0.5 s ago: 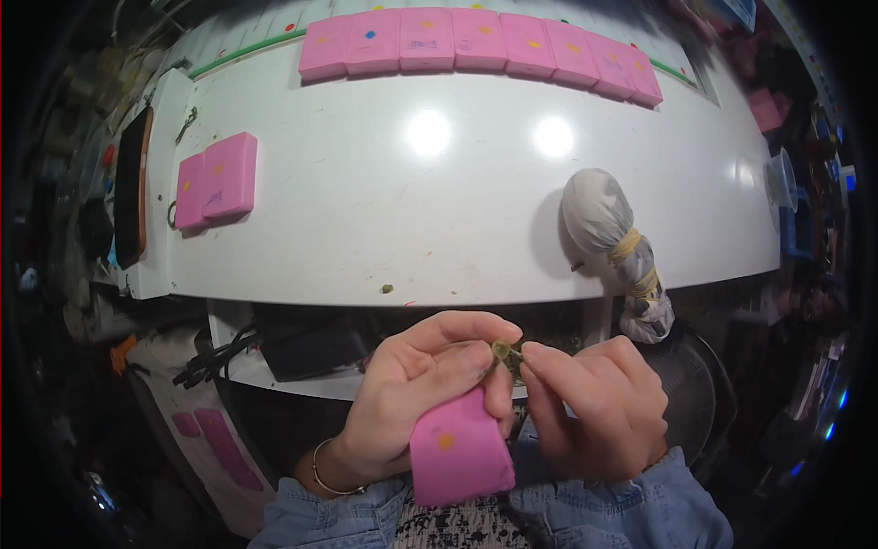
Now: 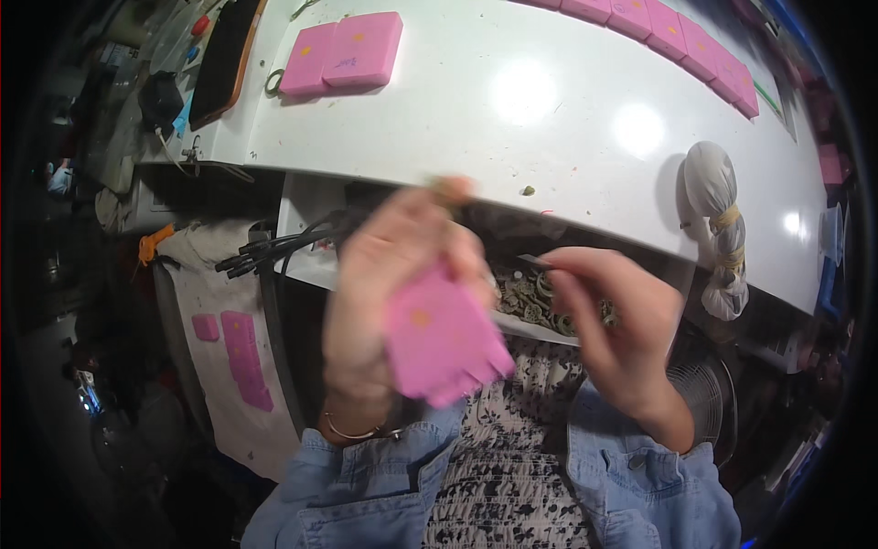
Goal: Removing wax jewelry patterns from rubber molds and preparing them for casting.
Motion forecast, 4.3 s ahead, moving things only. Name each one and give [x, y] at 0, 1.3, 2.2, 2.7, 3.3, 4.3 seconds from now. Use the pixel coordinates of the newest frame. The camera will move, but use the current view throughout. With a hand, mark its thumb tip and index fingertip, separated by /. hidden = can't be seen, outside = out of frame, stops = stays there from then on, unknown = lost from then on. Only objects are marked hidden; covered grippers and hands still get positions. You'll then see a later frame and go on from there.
pink rubber mold: [442, 336] [530, 397] [630, 431] [626, 403] [660, 348] [685, 258]
green wax jewelry pattern: [447, 192] hidden [658, 375] [661, 335] hidden hidden
thin wax stick: [535, 261] [603, 340] hidden hidden hidden hidden
left hand: [420, 211]/[469, 174] [562, 333]/[574, 305] [665, 393]/[673, 382] [665, 364]/[667, 350] [688, 304]/[680, 288] [640, 101]/[716, 188]
right hand: [557, 280]/[556, 262] [616, 379]/[639, 362] [677, 399]/[687, 391] [671, 335]/[652, 359] [724, 293]/[721, 276] [792, 269]/[807, 216]

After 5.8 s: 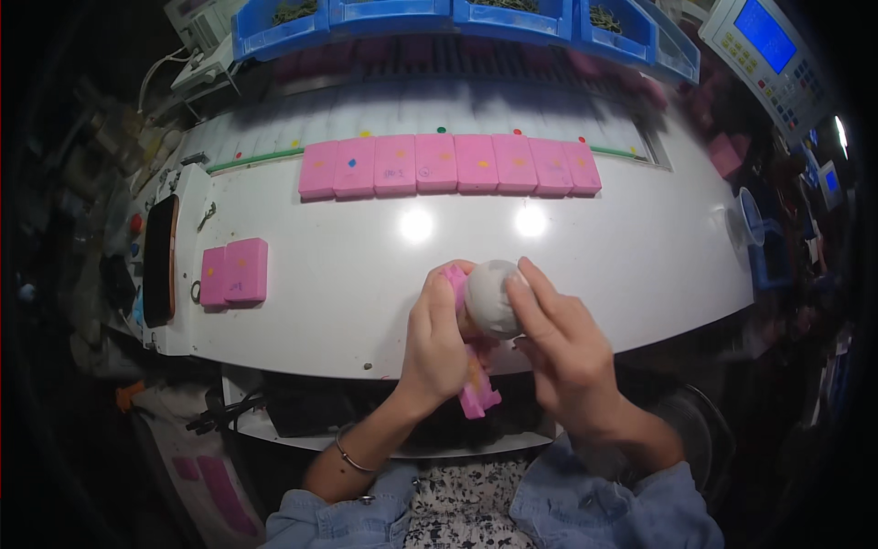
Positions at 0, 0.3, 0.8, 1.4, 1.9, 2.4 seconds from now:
pink rubber mold: [469, 350] [469, 346] [462, 333] [466, 278] [473, 291] [472, 316]
gray cloth powder pouch: [494, 298] [494, 285] [500, 293] [475, 328] [603, 344] [603, 344]
left hand: [432, 273]/[472, 266] [439, 268]/[480, 269] [435, 270]/[475, 268] [443, 262]/[452, 226] [412, 259]/[454, 265] [481, 295]/[483, 301]
right hand: [535, 346]/[513, 285] [536, 331]/[516, 265] [525, 347]/[504, 291] [526, 373]/[492, 308] [495, 324]/[513, 253] [634, 223]/[632, 186]

